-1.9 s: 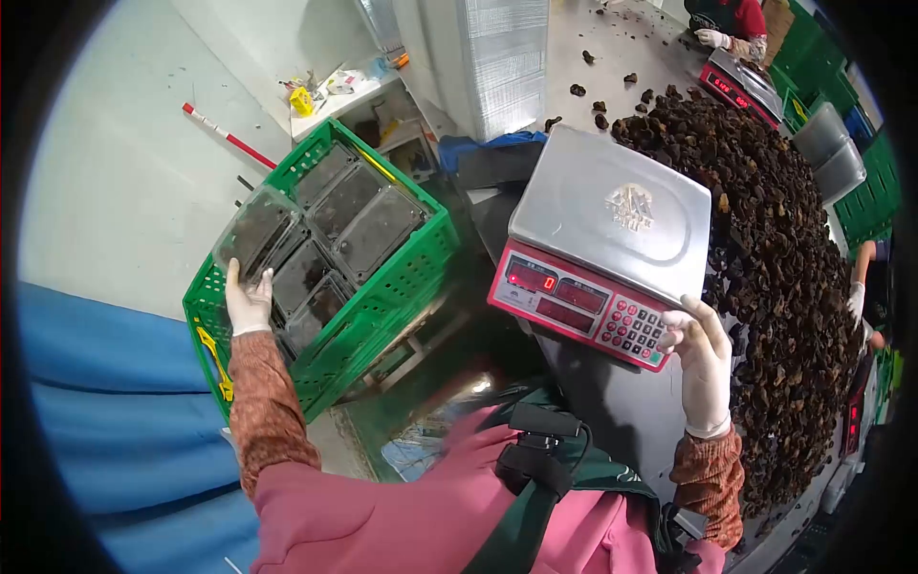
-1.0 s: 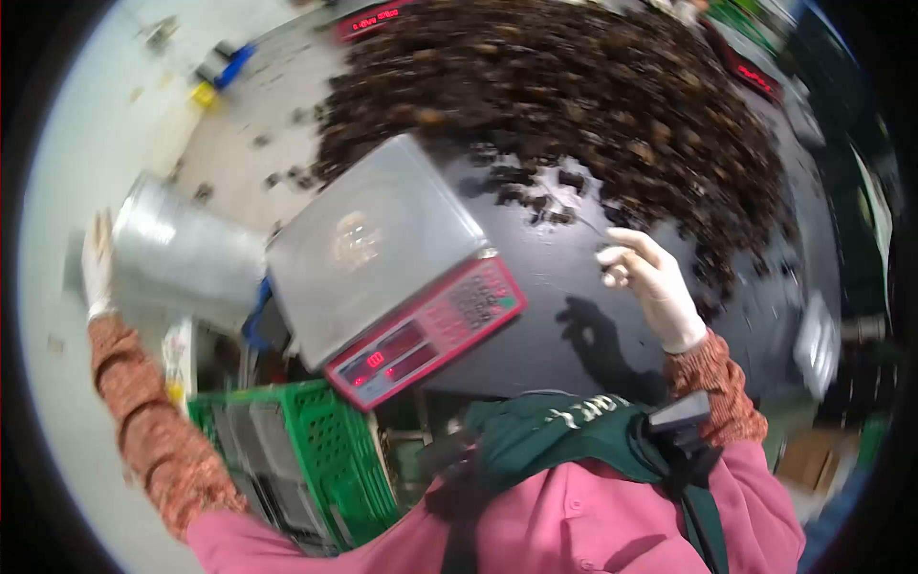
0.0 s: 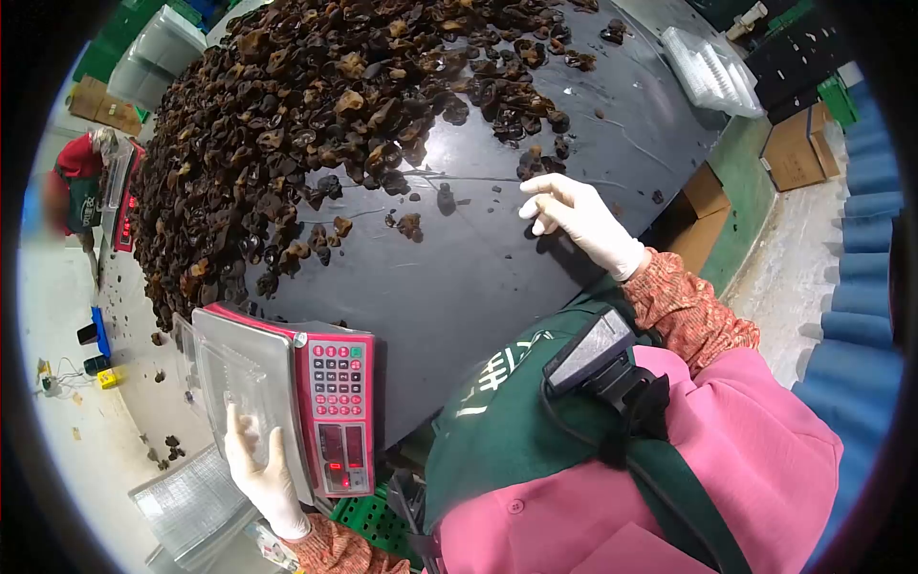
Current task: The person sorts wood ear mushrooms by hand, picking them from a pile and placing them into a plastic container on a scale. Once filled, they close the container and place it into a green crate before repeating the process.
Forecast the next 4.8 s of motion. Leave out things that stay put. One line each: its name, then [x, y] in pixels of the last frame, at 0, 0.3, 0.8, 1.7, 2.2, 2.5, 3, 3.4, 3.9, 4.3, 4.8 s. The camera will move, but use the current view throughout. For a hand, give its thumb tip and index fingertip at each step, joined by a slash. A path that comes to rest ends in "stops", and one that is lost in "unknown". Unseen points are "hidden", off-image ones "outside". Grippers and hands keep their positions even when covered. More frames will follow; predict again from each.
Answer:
left hand: [268, 436]/[236, 409] [334, 354]/[332, 327] [386, 300]/[351, 282] [386, 302]/[357, 281] [388, 300]/[362, 281] [389, 300]/[362, 279] [391, 300]/[365, 279] [390, 296]/[360, 274] [394, 295]/[364, 272] [385, 301]/[361, 274] [441, 279]/[470, 263]
right hand: [541, 202]/[522, 193] [459, 281]/[440, 264] [333, 265]/[321, 222] [656, 208]/[659, 201] [432, 288]/[420, 239] [601, 205]/[610, 168] [530, 119]/[545, 81] [414, 222]/[393, 187] [570, 181]/[559, 164] [526, 177]/[515, 157] [552, 245]/[542, 223]

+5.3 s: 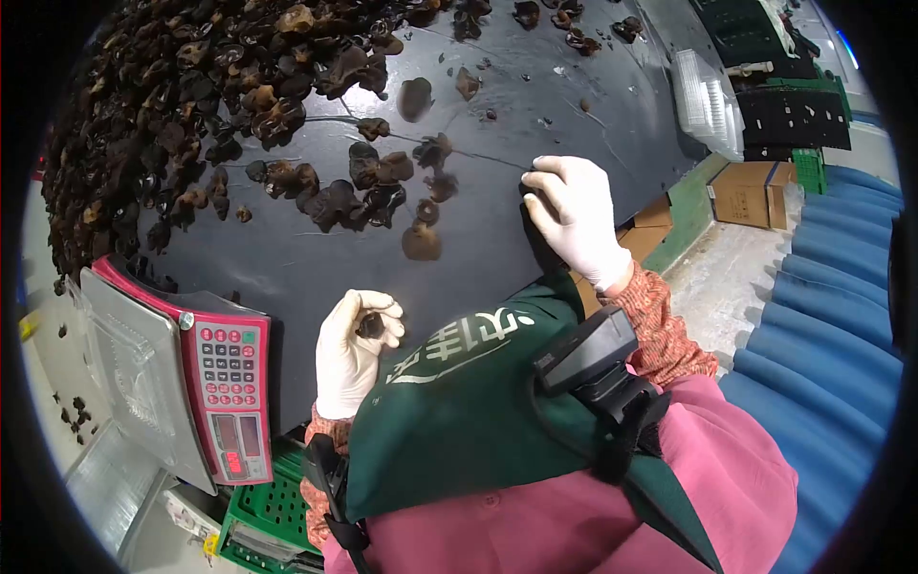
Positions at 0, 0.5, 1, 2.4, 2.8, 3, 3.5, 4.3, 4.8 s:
handful of wood ear mushrooms: [372, 326] [362, 326] [357, 301] [344, 289] [363, 311] [360, 297] [349, 299] [345, 307] [322, 299]
left hand: [345, 292]/[384, 303] [336, 294]/[376, 301] [313, 275]/[358, 266] [291, 258]/[353, 241] [313, 262]/[367, 248] [296, 253]/[364, 231] [287, 268]/[346, 244] [285, 273]/[336, 245] [265, 267]/[314, 235]
right hand: [535, 194]/[534, 182] [386, 199]/[384, 188] [393, 194]/[403, 175] [356, 259]/[341, 230] [416, 91]/[414, 73] [377, 197]/[370, 176] [314, 269]/[289, 226] [285, 174]/[278, 168] [346, 284]/[314, 284]

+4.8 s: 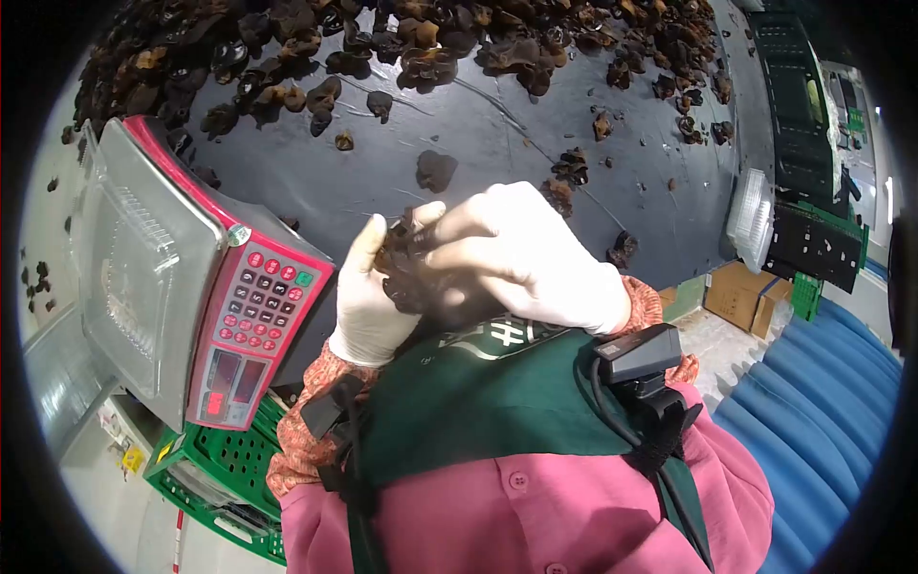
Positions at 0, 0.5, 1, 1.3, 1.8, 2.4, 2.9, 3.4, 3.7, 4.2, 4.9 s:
handful of wood ear mushrooms: [409, 268] [409, 265] [445, 286] [197, 360] [134, 293] [138, 305] stops
handful of wood ear mushrooms: hidden hidden hidden hidden hidden hidden [492, 289] [446, 294] [418, 316] [427, 291] [386, 289]
left hand: [367, 213]/[437, 203] [357, 229]/[413, 205] [417, 244]/[480, 237] [104, 360]/[137, 298] [120, 299]/[100, 265] [528, 291]/[524, 241] [485, 292]/[492, 256] [419, 249]/[450, 272] [401, 266]/[423, 302] [411, 243]/[435, 276] [366, 239]/[393, 280]
right hand: [474, 272]/[447, 261] [507, 259]/[486, 238] [511, 265]/[510, 247] [603, 239]/[606, 230] [615, 268]/[619, 262] [647, 282]/[648, 273] [583, 269]/[587, 246] [471, 246]/[470, 209] [414, 197]/[406, 162] [648, 297]/[663, 277] [577, 110]/[602, 80]

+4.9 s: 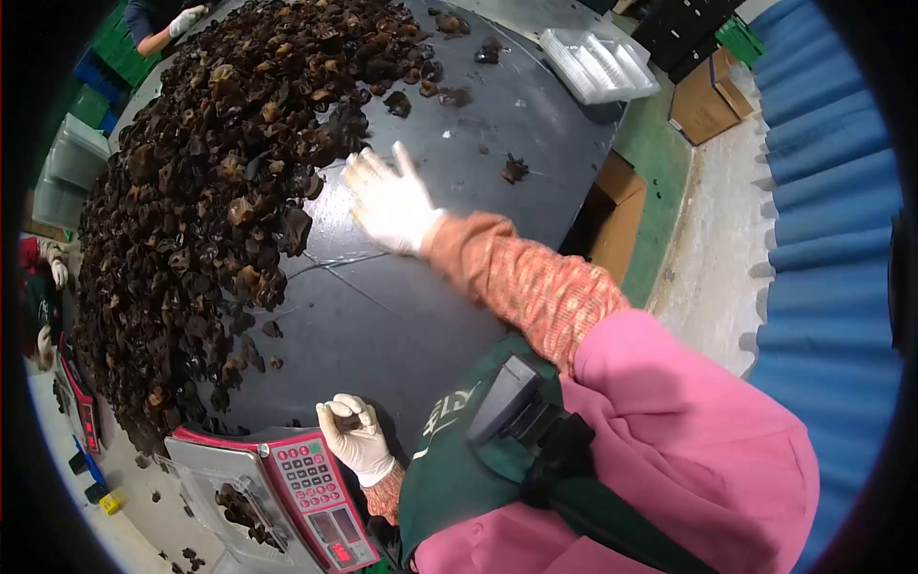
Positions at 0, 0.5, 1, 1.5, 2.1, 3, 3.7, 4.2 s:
handful of wood ear mushrooms: [347, 422] [349, 424] [360, 405] [357, 405] [364, 407] hidden hidden hidden
left hand: [314, 405]/[344, 415] [317, 407]/[345, 417] [328, 389]/[353, 393] [328, 385]/[356, 395] [335, 387]/[363, 395] [355, 379]/[368, 385] [364, 377]/[371, 381] [369, 378]/[375, 384]
right hand: [354, 210]/[348, 170] [595, 215]/[614, 189] [401, 127]/[409, 94] [562, 188]/[581, 162] [285, 282]/[251, 264] [254, 198]/[246, 177] [255, 79]/[238, 47] [195, 151]/[198, 137]

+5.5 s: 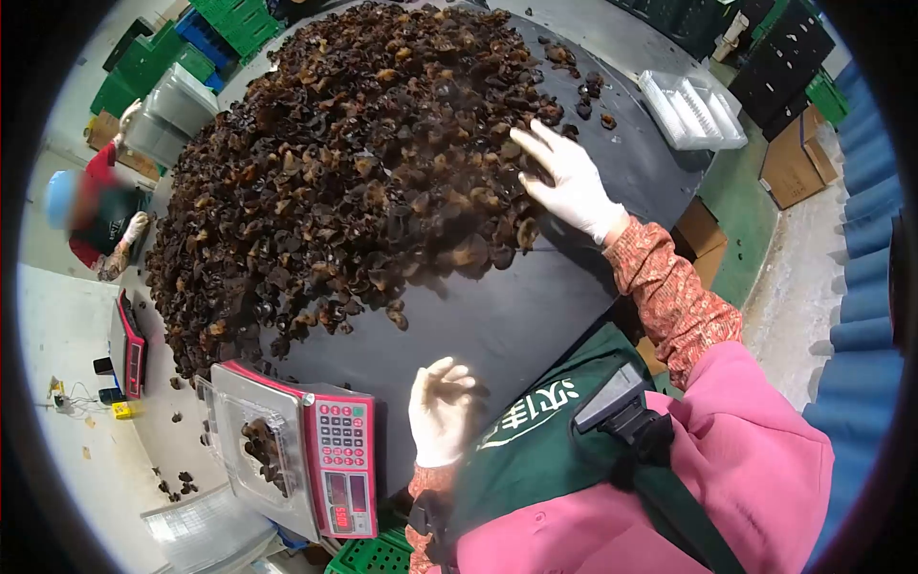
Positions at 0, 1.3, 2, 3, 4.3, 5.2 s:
left hand: [418, 369]/[448, 363] [431, 397]/[457, 384] [434, 401]/[461, 388] [430, 396]/[456, 377] [412, 399]/[434, 368] [412, 401]/[433, 373]
right hand: [527, 177]/[517, 136] [551, 310]/[541, 275] [492, 369]/[498, 357] [477, 290]/[484, 289] [450, 304]/[448, 293] [437, 359]/[432, 347]

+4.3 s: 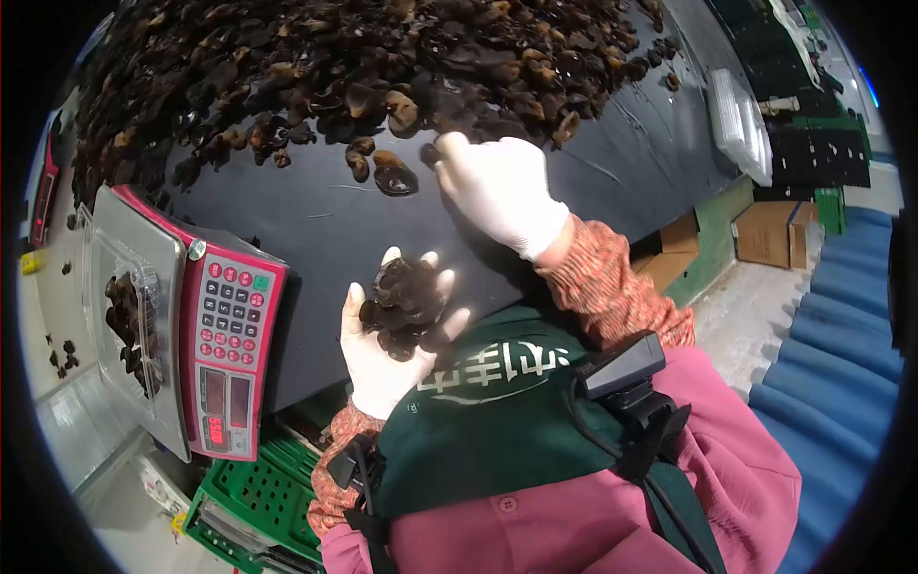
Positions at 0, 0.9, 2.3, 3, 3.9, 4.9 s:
handful of wood ear mushrooms: [403, 304] [403, 313] [114, 326] [124, 329] stops
handful of wood ear mushrooms: hidden hidden hidden [476, 244] [461, 256] [412, 288]
left hand: [346, 285]/[390, 249] [343, 288]/[386, 256] [111, 326]/[86, 302] [409, 222]/[465, 217] [415, 222]/[466, 219] [382, 249]/[419, 236]
right hand: [445, 167]/[450, 151] [418, 232]/[411, 212] [504, 132]/[490, 62] [513, 243]/[507, 217] [533, 186]/[536, 174] [417, 152]/[422, 138]

